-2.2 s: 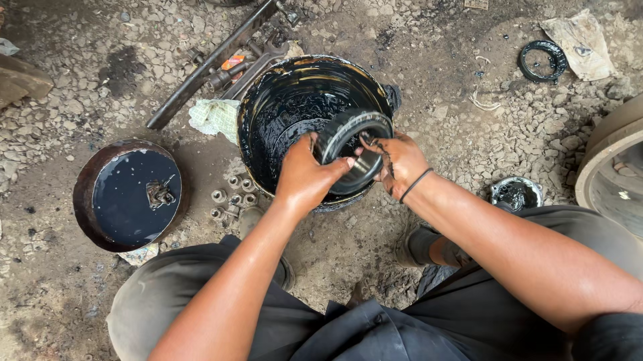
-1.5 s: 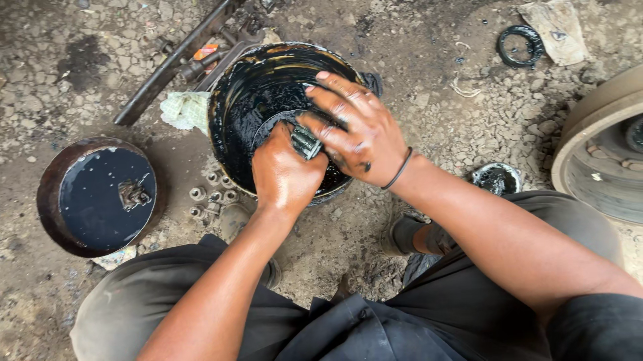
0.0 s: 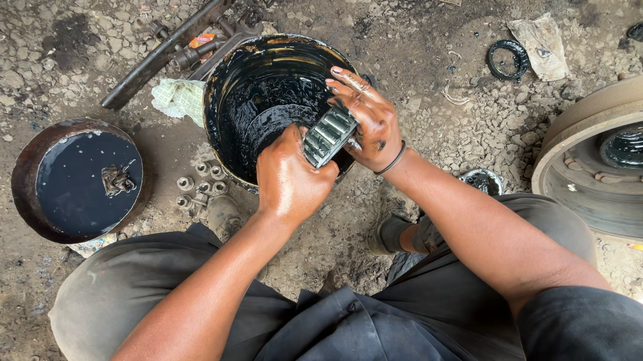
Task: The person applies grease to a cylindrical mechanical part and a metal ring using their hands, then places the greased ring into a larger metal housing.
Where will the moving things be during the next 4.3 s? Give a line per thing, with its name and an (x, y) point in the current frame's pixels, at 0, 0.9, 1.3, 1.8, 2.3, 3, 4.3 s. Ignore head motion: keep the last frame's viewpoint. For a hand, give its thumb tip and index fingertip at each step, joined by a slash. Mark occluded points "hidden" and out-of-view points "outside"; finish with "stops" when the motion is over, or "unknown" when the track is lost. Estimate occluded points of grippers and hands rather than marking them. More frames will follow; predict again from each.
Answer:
tapered roller bearing: (330, 135) (321, 118) (329, 107) (330, 147) (334, 142) (304, 93) (303, 121)
left hand: (326, 155)/(311, 147) (321, 134)/(309, 124) (337, 135)/(320, 121) (350, 167)/(333, 168) (353, 169)/(331, 164) (328, 111)/(306, 99) (265, 103)/(281, 102)
right hand: (331, 126)/(332, 101) (328, 128)/(325, 125) (339, 117)/(337, 114) (332, 150)/(325, 122) (342, 127)/(333, 117) (322, 138)/(301, 161) (316, 154)/(314, 131)

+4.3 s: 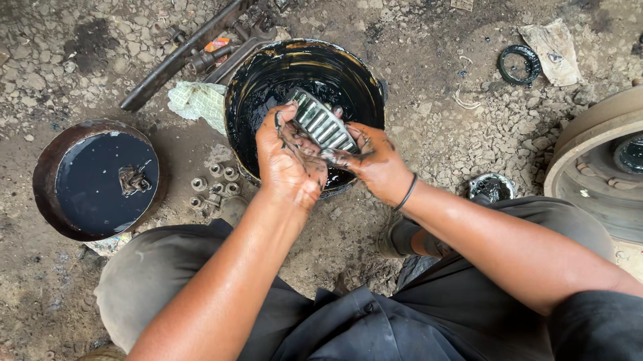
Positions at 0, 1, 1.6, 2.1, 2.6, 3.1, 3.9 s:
tapered roller bearing: (321, 124) (314, 130) (320, 119) (325, 128) (334, 137) (345, 122) (322, 122)
left hand: (287, 107)/(301, 106) (286, 111)/(304, 105) (298, 110)/(308, 107) (301, 113)/(318, 111) (314, 125)/(335, 117) (311, 115)/(337, 138) (293, 97)/(331, 109)
right hand: (333, 156)/(330, 134) (352, 143)/(347, 127) (335, 147)/(341, 130) (351, 133)/(353, 118) (358, 142)/(353, 119) (383, 139)/(363, 114) (328, 150)/(333, 120)

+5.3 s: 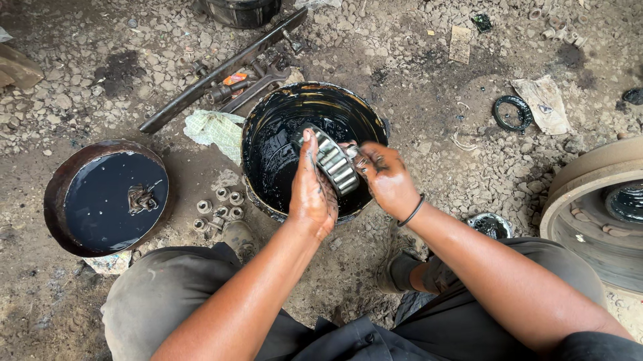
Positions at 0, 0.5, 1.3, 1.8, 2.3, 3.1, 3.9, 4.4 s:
tapered roller bearing: (334, 160) (309, 154) (305, 153) (307, 155) (316, 145) (325, 150) (338, 154) (354, 148)
left hand: (303, 134)/(338, 140) (285, 126)/(309, 131) (290, 124)/(313, 135) (296, 127)/(312, 137) (344, 164)/(338, 144) (363, 176)/(356, 170) (363, 194)/(357, 187) (356, 194)/(361, 180)
right hand: (357, 163)/(360, 153) (366, 168)/(367, 165) (358, 190)/(344, 186) (368, 241)/(356, 215) (371, 163)/(358, 146) (365, 168)/(357, 149) (377, 165)/(378, 144) (369, 163)/(383, 130)

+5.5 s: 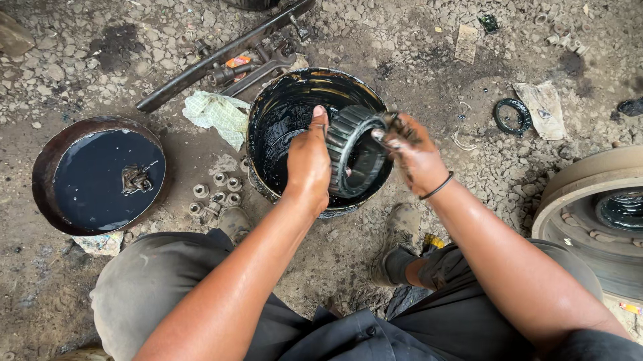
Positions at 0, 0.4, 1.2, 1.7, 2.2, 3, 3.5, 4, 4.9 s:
tapered roller bearing: (357, 150) (362, 152) (405, 136) (388, 144) (388, 137) (318, 138) (315, 143) (346, 149) (468, 98)
left hand: (315, 107)/(337, 132) (347, 120)/(357, 158) (381, 117)/(388, 146) (387, 112)/(377, 168) (374, 103)/(373, 152) (297, 94)/(311, 128) (298, 101)/(312, 129) (305, 102)/(330, 125) (274, 127)/(234, 120)
right hand: (379, 136)/(380, 116) (363, 172)/(352, 143) (400, 129)/(389, 125) (382, 145)/(382, 123) (378, 143)/(368, 143) (344, 189)/(348, 188) (352, 246)/(355, 195) (366, 159)/(354, 157) (481, 130)/(457, 128)

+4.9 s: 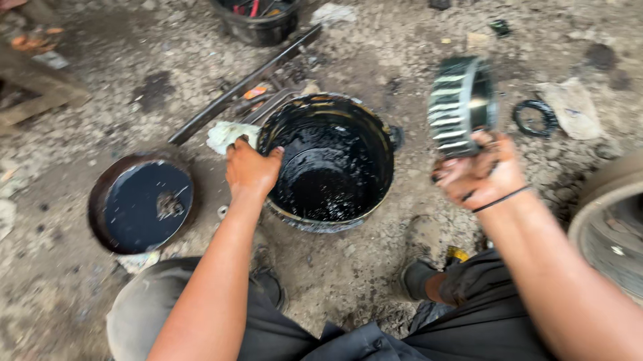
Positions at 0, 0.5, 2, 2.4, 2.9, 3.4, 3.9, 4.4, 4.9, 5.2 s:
tapered roller bearing: (462, 106) (497, 87) (431, 102) (456, 97) (531, 85) (570, 88) (604, 89) (514, 88) (328, 115) (204, 172)
black grease bucket: (325, 160) (320, 162) (303, 150) (322, 147) (344, 133) (395, 112) (483, 93) (474, 104) stops
left hand: (281, 149)/(246, 146) (283, 195)/(287, 203) (273, 183)/(276, 189) (288, 179)/(294, 185) (314, 153)/(318, 158) (363, 129)/(364, 139) (449, 107)/(446, 116) (431, 80)/(420, 99) (309, 110)/(303, 119) (187, 170)/(196, 173)
right hand: (479, 137)/(455, 136) (505, 116)/(476, 122) (437, 125)/(434, 133) (474, 119)/(462, 129) (530, 112)/(515, 115) (568, 117)/(551, 117) (596, 119)/(576, 115) (515, 113)/(507, 119) (351, 122)/(348, 129) (305, 154)/(302, 148)

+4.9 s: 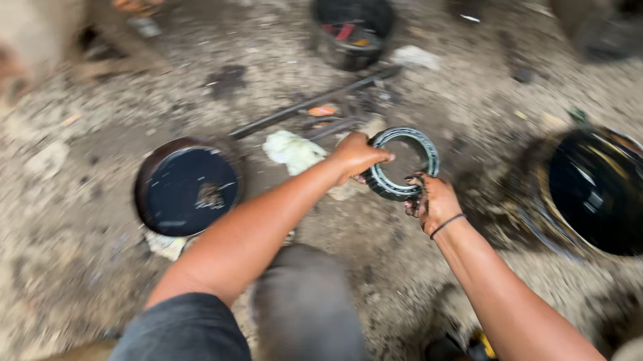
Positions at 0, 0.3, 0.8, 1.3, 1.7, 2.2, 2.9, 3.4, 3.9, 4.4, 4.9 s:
tapered roller bearing: (401, 163) (258, 177) (202, 195) (210, 199) hidden hidden hidden hidden hidden hidden hidden
left hand: (390, 156)/(377, 161) (243, 171)/(249, 175) (196, 190)/(192, 200) (202, 192)/(196, 208) (206, 153)/(213, 158) (423, 66)/(408, 41) (537, 183)/(509, 175) (543, 183)/(531, 155) (535, 211)/(516, 192) (476, 223)/(465, 208) (492, 217)/(490, 200)
right hand: (419, 174)/(414, 180) (360, 190)/(360, 183) (404, 240)/(394, 230) (415, 249)/(414, 249) (422, 256)/(415, 249) (532, 233)/(531, 221) outside outside (576, 273)/(579, 273) (569, 234)/(570, 229) (571, 228)/(571, 230)

